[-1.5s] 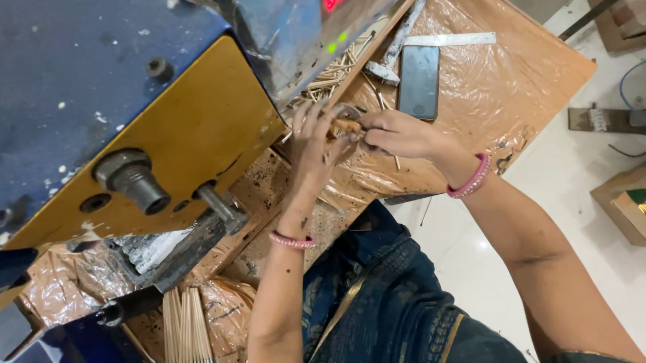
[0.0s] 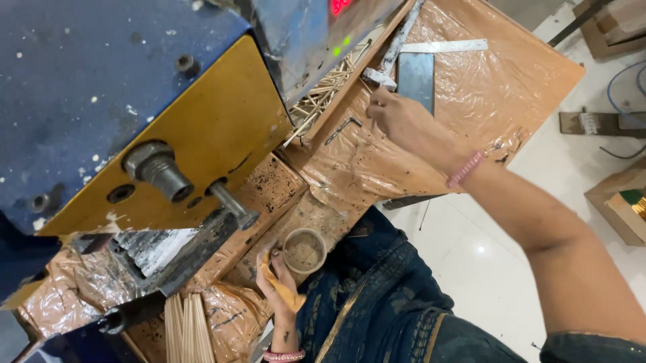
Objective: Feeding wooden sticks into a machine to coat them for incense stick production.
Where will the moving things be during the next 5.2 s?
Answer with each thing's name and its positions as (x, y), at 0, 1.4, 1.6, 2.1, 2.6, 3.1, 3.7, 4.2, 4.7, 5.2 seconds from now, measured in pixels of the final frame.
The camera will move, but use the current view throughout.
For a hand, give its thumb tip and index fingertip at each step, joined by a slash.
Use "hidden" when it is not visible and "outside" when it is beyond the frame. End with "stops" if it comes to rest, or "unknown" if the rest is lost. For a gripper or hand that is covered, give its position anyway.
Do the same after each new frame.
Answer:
brown tape roll: (304, 250) (314, 259) (313, 263) (287, 251) (288, 245) (268, 282) (281, 251) hidden hidden hidden
bundle of wooden sticks: (188, 329) (188, 329) (188, 329) (188, 329) (188, 329) (188, 329) (188, 329) (188, 329) (188, 329) (206, 330)
single wooden stick: (374, 116) (388, 138) (394, 104) hidden hidden hidden hidden hidden hidden hidden
left hand: (274, 252)/(276, 242) (286, 261)/(274, 242) (285, 256)/(282, 245) (258, 267)/(251, 257) (265, 269)/(262, 264) (241, 321)/(241, 335) (193, 304)/(200, 293) (123, 256)/(127, 247) (104, 256)/(104, 198) (220, 354)/(159, 349)
right hand: (382, 121)/(370, 117) (393, 143)/(386, 133) (395, 113)/(386, 105) (347, 224)/(343, 216) (377, 231)/(366, 223) (299, 272)/(281, 252) (287, 240)/(288, 232) (289, 110)/(270, 94) (311, 85)/(297, 77) (349, 165)/(345, 148)

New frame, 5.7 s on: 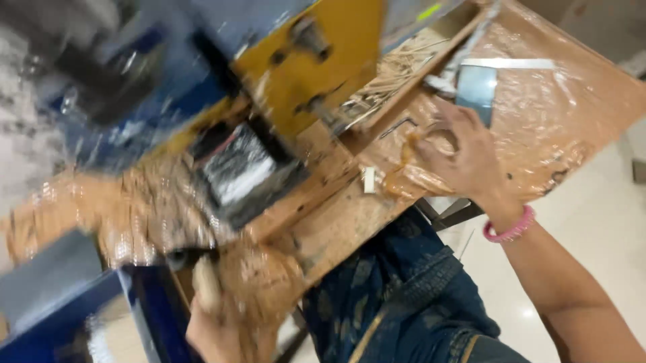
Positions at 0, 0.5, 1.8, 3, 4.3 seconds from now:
bundle of wooden sticks: (208, 287) (235, 304) (169, 219) (156, 189) (157, 190)
left hand: (232, 303)/(217, 312) (266, 291)/(261, 281) (220, 217)/(217, 213) (208, 198)/(207, 198) (212, 200)/(213, 196)
right hand: (416, 146)/(434, 98) (402, 138)/(416, 112) (299, 164)/(274, 144) (315, 158)/(285, 146) (302, 162)/(273, 158)

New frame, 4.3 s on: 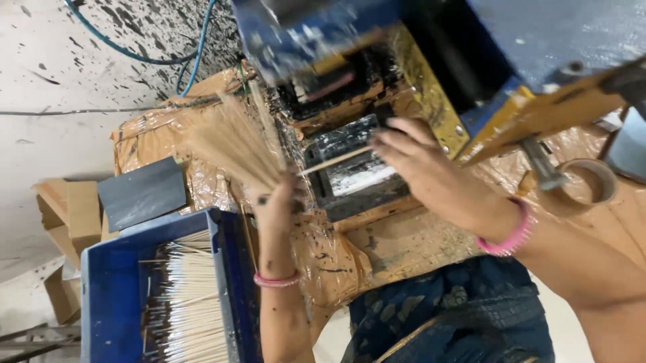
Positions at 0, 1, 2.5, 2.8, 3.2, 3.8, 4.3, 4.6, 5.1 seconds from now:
bundle of wooden sticks: (240, 149) (262, 278) (235, 249) (274, 205) (245, 153) (227, 202) (327, 240) (218, 157) (236, 160)
single wooden stick: hidden hidden hidden (365, 207) (343, 155) (337, 177) hidden hidden hidden
single wooden stick: hidden hidden hidden hidden hidden hidden (386, 217) (324, 158) hidden
left hand: (294, 175)/(295, 171) (305, 265)/(302, 259) (284, 245)/(276, 237) (314, 233)/(310, 228) (294, 169)/(296, 165) (276, 191)/(276, 187) (329, 254)/(332, 244) (280, 176)/(280, 170) (288, 181)/(286, 178)
right hand: (400, 161)/(371, 150) (471, 175)/(468, 153) (512, 136)/(519, 129) (403, 202)/(389, 192) (405, 158)/(385, 137) (418, 172)/(390, 160) (411, 212)/(404, 191) (395, 159)/(363, 150) (396, 157)/(381, 139)

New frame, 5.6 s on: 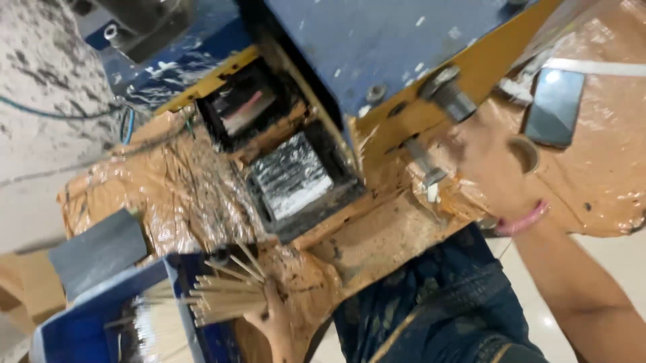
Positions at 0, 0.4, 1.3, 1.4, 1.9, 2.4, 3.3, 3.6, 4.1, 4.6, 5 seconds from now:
bundle of wooden sticks: (230, 294) (212, 239) (212, 231) (216, 271) (253, 242) (201, 194) (307, 263) (179, 213) (203, 184) (236, 301) (218, 256)
single wooden stick: hidden (303, 232) (292, 194) hidden hidden hidden hidden hidden hidden hidden hidden
single wooden stick: hidden hidden hidden hidden hidden hidden (348, 238) (279, 207) hidden hidden hidden
left hand: (272, 280)/(271, 279) (261, 253)/(256, 248) (251, 231)/(254, 227) (258, 262)/(262, 262) (290, 267)/(290, 256) (250, 201)/(251, 191) (302, 273)/(298, 257) (237, 223)/(239, 218) (250, 197)/(253, 194) (272, 289)/(271, 285) (270, 258)/(269, 250)
right hand: (433, 142)/(440, 134) (350, 210)/(333, 207) (372, 178)/(349, 168) (415, 154)/(413, 146) (359, 219)/(349, 213) (353, 178)/(329, 154) (375, 216)/(362, 202) (345, 188)/(316, 187) (357, 172)/(348, 159) (435, 147)/(434, 137) (342, 217)/(332, 213)

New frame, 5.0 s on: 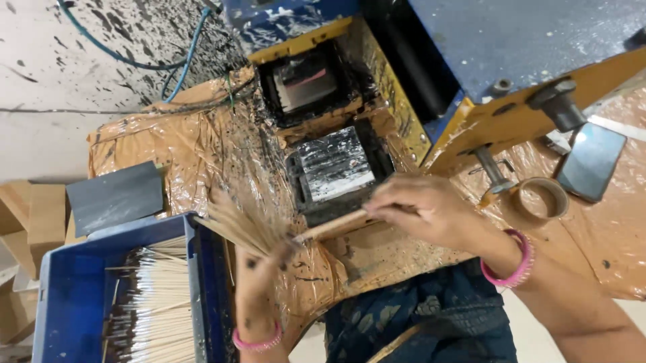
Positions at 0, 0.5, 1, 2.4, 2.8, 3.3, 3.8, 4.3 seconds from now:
bundle of wooden sticks: (242, 228) (232, 157) (222, 226) (205, 191) (216, 281) (261, 246) (255, 252) (333, 266)
single wooden stick: (333, 225) (357, 176) (379, 131) hidden hidden hidden hidden hidden
single wooden stick: hidden hidden hidden (317, 178) (338, 235) (345, 237) (357, 227) hidden
left hand: (291, 240)/(291, 232) (278, 177)/(282, 177) (268, 223)/(274, 222) (269, 190)/(272, 187) (267, 261)/(272, 259) (285, 241)/(284, 233) (280, 249)/(279, 243) (321, 279)/(314, 265)
right hand: (375, 211)/(366, 205) (386, 170)/(374, 146) (463, 157)/(459, 153) (381, 170)/(358, 155) (398, 226)/(383, 216) (401, 225)/(392, 216) (426, 209)/(419, 205) (399, 238)/(394, 233)

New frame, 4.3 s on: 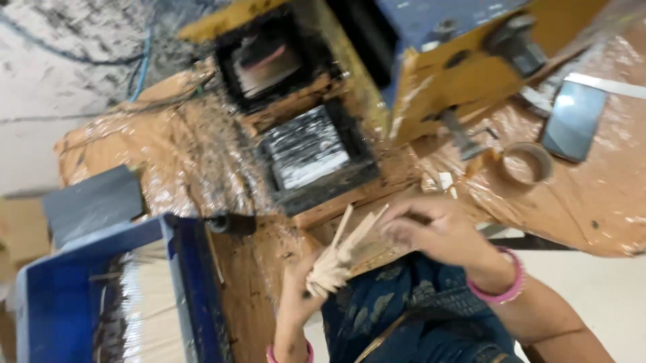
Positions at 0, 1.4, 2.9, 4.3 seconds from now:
bundle of wooden sticks: (331, 266) (191, 238) (201, 242) (230, 200)
single wooden stick: (365, 228) (360, 149) hidden hidden
left hand: (320, 280)/(312, 266) (239, 229)/(236, 227) (239, 236)/(248, 237) (266, 212)/(270, 212)
right hand: (394, 234)/(388, 228) (427, 156)/(422, 148) (454, 135)/(449, 135) (377, 156)/(354, 144)

